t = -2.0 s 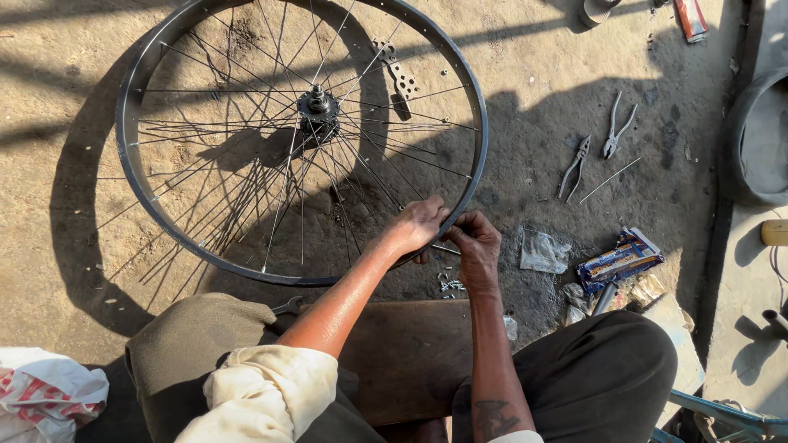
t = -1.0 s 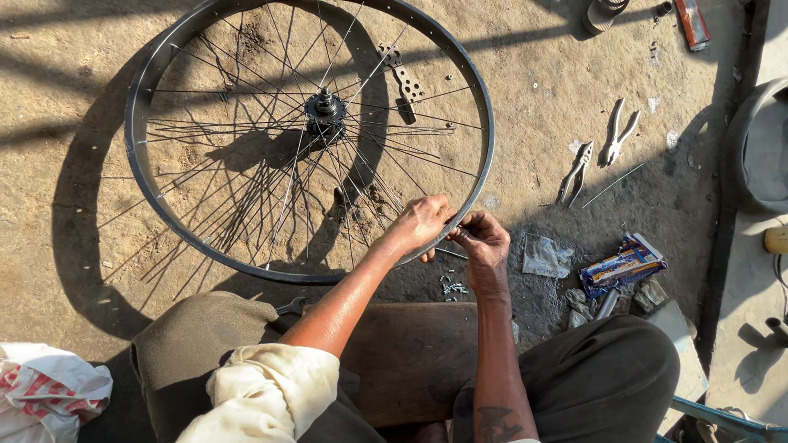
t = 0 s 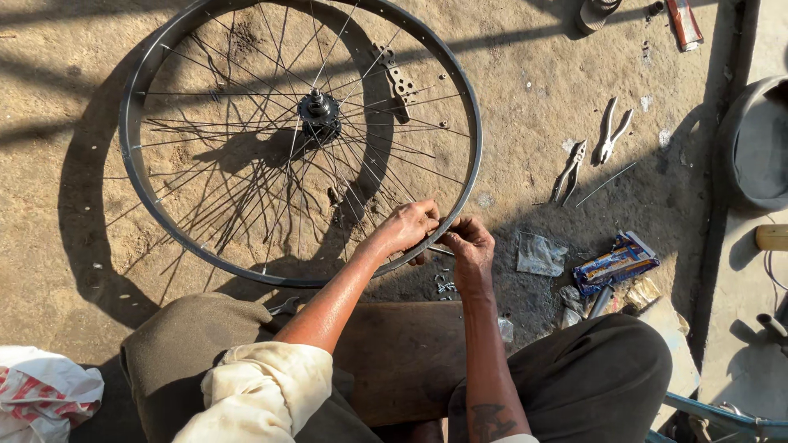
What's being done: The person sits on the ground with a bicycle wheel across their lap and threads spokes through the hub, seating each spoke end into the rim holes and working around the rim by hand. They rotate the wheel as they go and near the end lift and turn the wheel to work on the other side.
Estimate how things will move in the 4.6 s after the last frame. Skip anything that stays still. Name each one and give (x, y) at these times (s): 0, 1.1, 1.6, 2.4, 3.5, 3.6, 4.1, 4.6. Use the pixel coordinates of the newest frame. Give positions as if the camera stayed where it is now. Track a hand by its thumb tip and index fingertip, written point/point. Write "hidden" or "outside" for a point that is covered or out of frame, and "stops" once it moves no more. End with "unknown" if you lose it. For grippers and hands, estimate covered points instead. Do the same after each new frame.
black spoked bicycle wheel: (315, 119) (325, 113) (323, 114) (325, 113) (333, 129) (333, 122) (342, 117) (344, 120)
left hand: (438, 220)/(436, 220) (448, 204)/(446, 208) (449, 205)/(444, 205) (442, 212)/(442, 213) (127, 115)/(160, 153) (114, 102)/(147, 147) (119, 90)/(148, 142) (126, 97)/(155, 153)
right hand: (446, 228)/(447, 221) (457, 217)/(461, 208) (454, 219)/(458, 211) (470, 210)/(464, 201) (482, 163)/(482, 158) (492, 153)/(488, 148) (503, 140)/(496, 151) (502, 147)/(496, 161)

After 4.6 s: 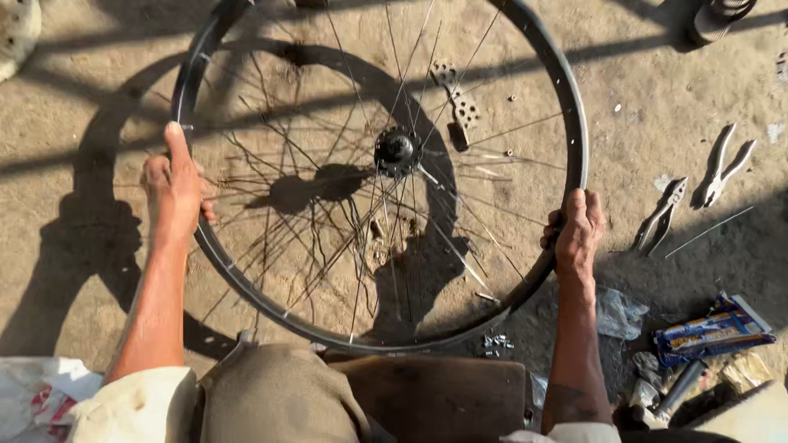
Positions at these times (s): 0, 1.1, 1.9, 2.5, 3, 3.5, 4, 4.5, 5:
left hand: (172, 127)/(198, 181) (203, 112)/(194, 118) (406, 245)/(397, 257) (399, 239)/(377, 244) (364, 230)/(354, 234) (363, 216)/(355, 226) (355, 200)/(342, 185) (405, 235)/(404, 248) (420, 230)/(408, 220)
right hand: (579, 191)/(570, 204) (537, 207)/(536, 200) (493, 259)/(488, 246) (424, 257)/(419, 244) (398, 191)/(396, 176) (408, 216)/(406, 220) (407, 275)/(412, 278) (412, 262)/(418, 257) (438, 274)/(432, 256)

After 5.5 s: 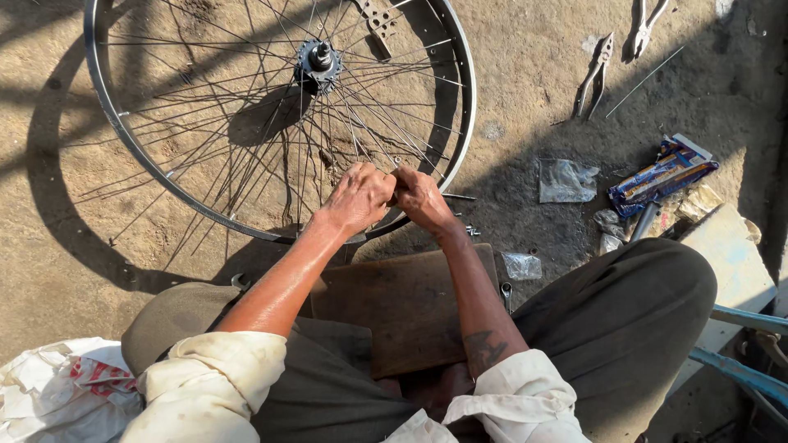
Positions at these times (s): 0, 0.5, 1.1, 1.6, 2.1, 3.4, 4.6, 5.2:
left hand: (375, 201)/(382, 190) (388, 231)/(394, 229) (375, 216)/(371, 194) (351, 138)/(351, 152) (365, 139)/(352, 135) (345, 133)/(347, 140) (400, 180)/(399, 188) (405, 189)/(401, 193)
right hand: (398, 192)/(389, 185) (393, 198)/(387, 177) (411, 201)/(394, 184) (389, 168)/(387, 158) (383, 148)/(378, 134) (365, 160)/(364, 167) (420, 190)/(408, 176) (458, 216)/(459, 207)

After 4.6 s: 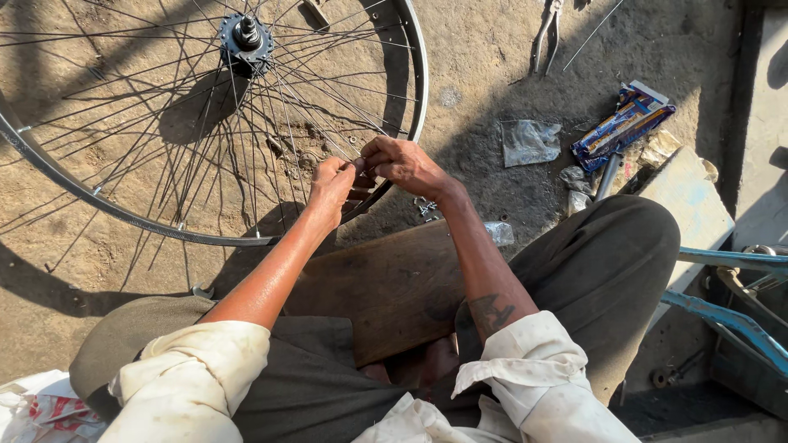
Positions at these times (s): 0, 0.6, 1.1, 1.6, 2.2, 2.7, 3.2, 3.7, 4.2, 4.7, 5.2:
black spoked bicycle wheel: (243, 48) (242, 48) (230, 42) (218, 44) stops
left hand: (359, 161)/(359, 170) (366, 170)/(362, 175) (373, 144)/(373, 156) (364, 125)/(362, 136) (367, 118)/(364, 130) (372, 122)/(371, 129) (375, 119)/(373, 128) (367, 122)/(364, 136) (388, 128)/(385, 140) stops
right hand: (379, 170)/(365, 156) (425, 191)/(425, 182) (426, 191)/(430, 189) (419, 151)/(419, 150) (393, 142)/(397, 134) (392, 144)/(393, 141) stops

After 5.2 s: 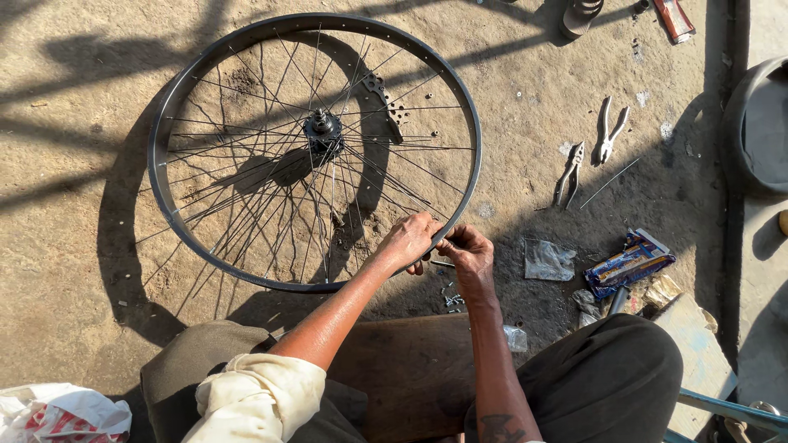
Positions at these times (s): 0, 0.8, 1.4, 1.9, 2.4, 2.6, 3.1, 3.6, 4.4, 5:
left hand: (435, 222)/(432, 232) (437, 227)/(432, 235) (436, 222)/(430, 235) (438, 219)/(432, 233) (433, 219)/(432, 230) (435, 222)/(434, 231) (370, 176)/(363, 166) (409, 221)/(407, 223) (418, 223)/(414, 231) (431, 209)/(424, 214)
right hand: (436, 240)/(443, 238) (439, 239)/(444, 235) (438, 242)/(445, 238) (453, 275)/(457, 277) (453, 284)/(453, 281) (458, 284)/(459, 280) (448, 239)/(437, 244) (455, 223)/(451, 231) (465, 202)/(461, 208) (459, 233)/(460, 224)

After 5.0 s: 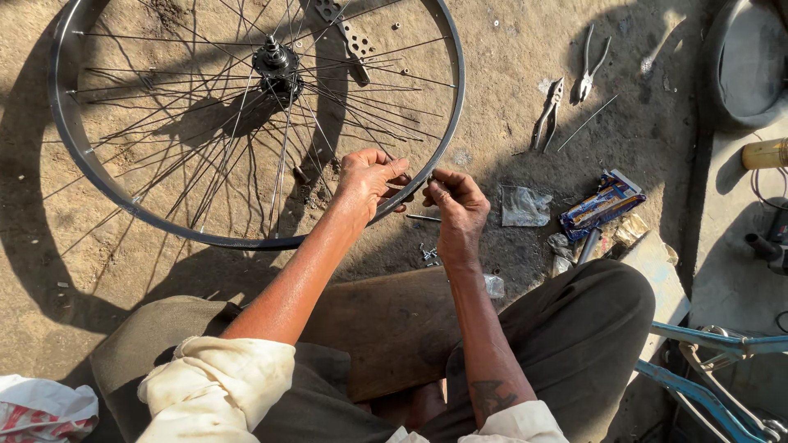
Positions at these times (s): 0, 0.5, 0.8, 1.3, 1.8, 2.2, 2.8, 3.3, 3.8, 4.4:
black spoked bicycle wheel: (275, 74) (276, 71) (276, 70) (291, 72) (329, 76) (324, 76) (287, 70) (280, 69) stops
left hand: (404, 160)/(397, 165) (404, 159)/(397, 169) (405, 158)/(397, 168) (399, 151)/(392, 158) (385, 139)/(371, 140) (388, 149)/(375, 147) (399, 160)/(390, 165) (400, 166)/(394, 169) (404, 165)/(398, 167) (398, 167)/(391, 171)
right hand: (435, 185)/(436, 175) (410, 188)/(417, 186) (409, 195)/(412, 191) (412, 187)/(412, 180) (406, 176)/(411, 171) (403, 180)/(409, 178) (408, 188)/(410, 184) (415, 194)/(412, 188) (418, 192)/(414, 187) (414, 188)/(419, 184)

